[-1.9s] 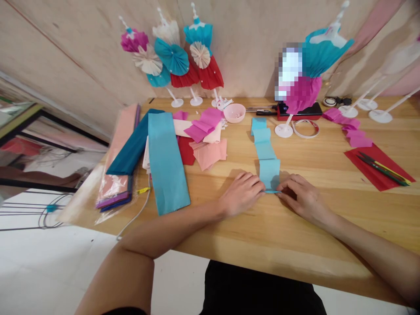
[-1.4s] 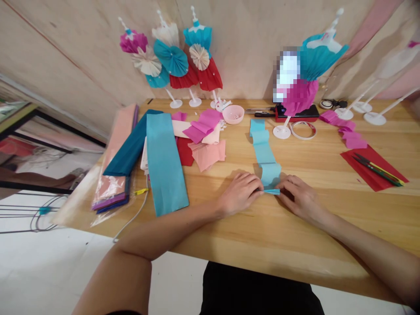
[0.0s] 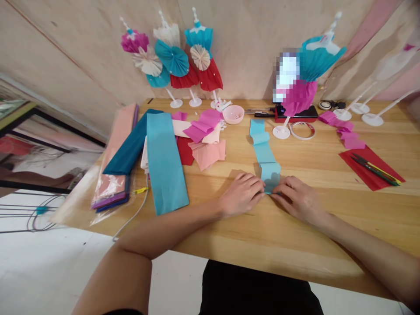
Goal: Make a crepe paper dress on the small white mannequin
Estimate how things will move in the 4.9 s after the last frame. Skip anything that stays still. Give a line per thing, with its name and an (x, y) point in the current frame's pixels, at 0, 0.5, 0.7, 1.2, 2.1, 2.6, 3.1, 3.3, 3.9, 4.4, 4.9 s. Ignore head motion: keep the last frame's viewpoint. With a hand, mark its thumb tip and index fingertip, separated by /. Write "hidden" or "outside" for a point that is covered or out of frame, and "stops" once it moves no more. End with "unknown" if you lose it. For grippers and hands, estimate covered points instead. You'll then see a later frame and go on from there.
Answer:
narrow light blue crepe paper strip: (265, 159) (265, 160) (265, 160) (265, 159) (264, 159) (264, 159) (266, 160) (265, 160) (266, 159) (269, 153) (271, 151)
left hand: (264, 194)/(262, 194) (266, 199)/(265, 196) (265, 198)/(263, 198) (263, 198)/(261, 197) (260, 195)/(259, 196) (260, 195)/(262, 195) (265, 199)/(264, 195) (268, 201)/(265, 192) (269, 193)/(268, 187) (275, 182)/(271, 182) (286, 177)/(281, 177)
right hand: (275, 197)/(273, 195) (278, 199)/(277, 201) (278, 200)/(276, 198) (278, 197)/(279, 197) (278, 195)/(278, 195) (278, 196)/(278, 197) (279, 200)/(281, 201) (279, 201)/(280, 201) (283, 197)/(280, 195) (284, 195)/(290, 180) (293, 182)/(293, 179)

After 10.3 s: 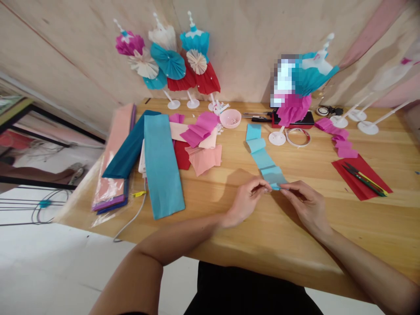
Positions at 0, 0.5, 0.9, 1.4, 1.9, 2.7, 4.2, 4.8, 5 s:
left hand: (269, 188)/(270, 189) (269, 188)/(271, 184) (268, 186)/(269, 184) (270, 188)/(269, 185) (269, 186)/(269, 186) (264, 180)/(263, 180) (274, 191)/(269, 190) stops

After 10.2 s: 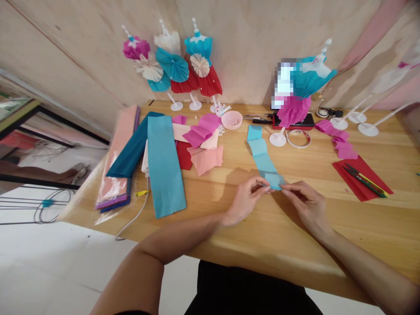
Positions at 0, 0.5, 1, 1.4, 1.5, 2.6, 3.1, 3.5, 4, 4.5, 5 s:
left hand: (270, 188)/(268, 187) (269, 187)/(268, 186) (269, 186)/(266, 186) (270, 188)/(266, 187) (270, 188)/(266, 187) (271, 189)/(267, 187) (271, 188)/(266, 187) (270, 187)/(269, 185) (269, 187)/(269, 186) (270, 187)/(267, 187) (270, 185)/(265, 179)

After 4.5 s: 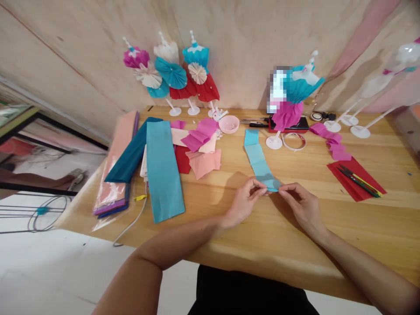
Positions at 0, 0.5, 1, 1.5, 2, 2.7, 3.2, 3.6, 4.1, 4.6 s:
black and yellow scissors: (360, 182) (360, 182) (360, 182) (360, 182) (360, 182) (360, 182) (359, 182) (338, 180) (284, 204) (277, 195)
left hand: (267, 189)/(264, 189) (267, 187)/(262, 181) (270, 201)/(275, 196) (272, 196)/(273, 196) (269, 191)/(268, 191) (270, 194)/(268, 193) (269, 194)/(267, 193) (266, 188)/(265, 187) stops
right hand: (282, 192)/(281, 191) (280, 192)/(280, 192) (287, 196)/(297, 189) (280, 201)/(279, 197) (275, 200)/(276, 184) (291, 185)/(291, 170) (362, 185)/(362, 182) (360, 183)/(346, 178) (286, 197)/(276, 210) (277, 199)/(274, 202)

